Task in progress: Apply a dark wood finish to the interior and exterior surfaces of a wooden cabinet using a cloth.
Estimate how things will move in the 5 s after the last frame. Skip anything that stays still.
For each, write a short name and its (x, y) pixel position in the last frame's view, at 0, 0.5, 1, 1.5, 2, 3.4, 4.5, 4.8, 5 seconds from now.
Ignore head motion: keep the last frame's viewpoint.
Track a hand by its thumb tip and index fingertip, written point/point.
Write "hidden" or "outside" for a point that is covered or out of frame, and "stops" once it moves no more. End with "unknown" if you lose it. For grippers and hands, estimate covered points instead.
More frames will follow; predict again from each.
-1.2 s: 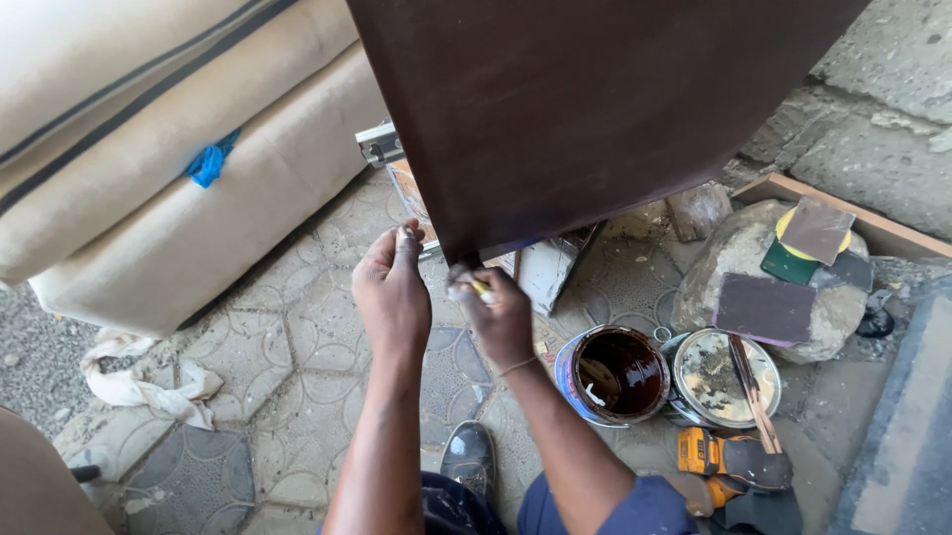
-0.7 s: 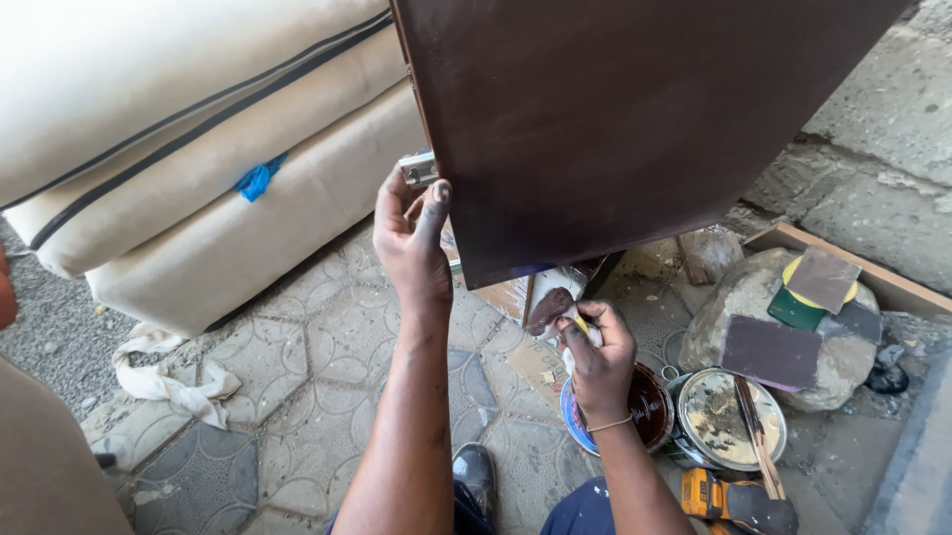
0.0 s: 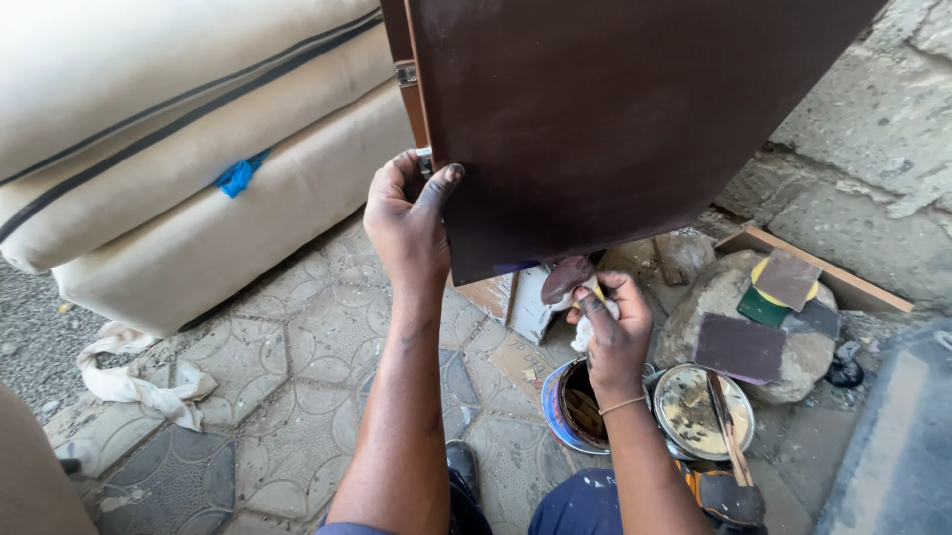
stained cloth and sponge pad: (576, 288) (611, 324) (594, 323) (601, 279) (591, 273) (748, 208) (728, 200) (502, 319) (576, 339)
dark brown wooden cabinet: (602, 126) (609, 135) (576, 102) stops
left hand: (456, 166)/(428, 156) (558, 192)/(517, 182) (564, 217)/(547, 244) (548, 220)/(562, 272) (658, 285)/(656, 275) (501, 245)/(502, 247) (537, 209)/(522, 262) (546, 217)/(535, 268) (561, 280)/(560, 344)
right hand: (582, 288)/(590, 282) (622, 321)/(625, 312) (590, 320)/(597, 318) (602, 276)/(602, 275) (577, 297)/(581, 297) (757, 202)/(761, 209) (735, 198)/(745, 197) (499, 324)/(499, 314) (573, 335)/(564, 331)

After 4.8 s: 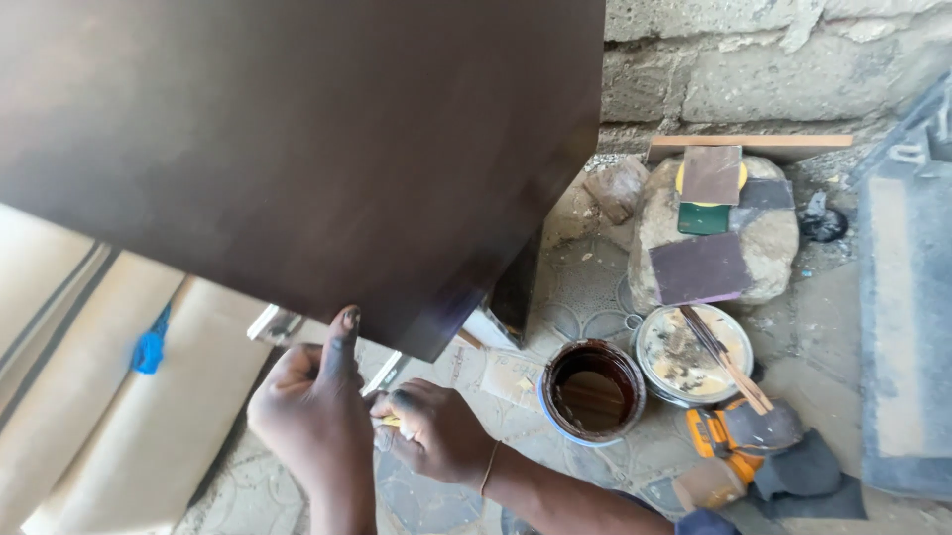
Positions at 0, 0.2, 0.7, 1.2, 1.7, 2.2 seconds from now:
stained cloth and sponge pad: (384, 421) (487, 384) (591, 391) (579, 388) (600, 387) (584, 398)
left hand: (348, 315)/(357, 380) (395, 373)/(424, 444) (519, 431)/(523, 412) (504, 421)/(508, 402) (482, 412)/(480, 404) (464, 393)/(466, 389)
right hand: (383, 427)/(378, 417) (478, 385)/(475, 378) (590, 396)/(590, 376) (582, 386)/(581, 389) (596, 376)/(596, 381) (569, 384)/(574, 389)

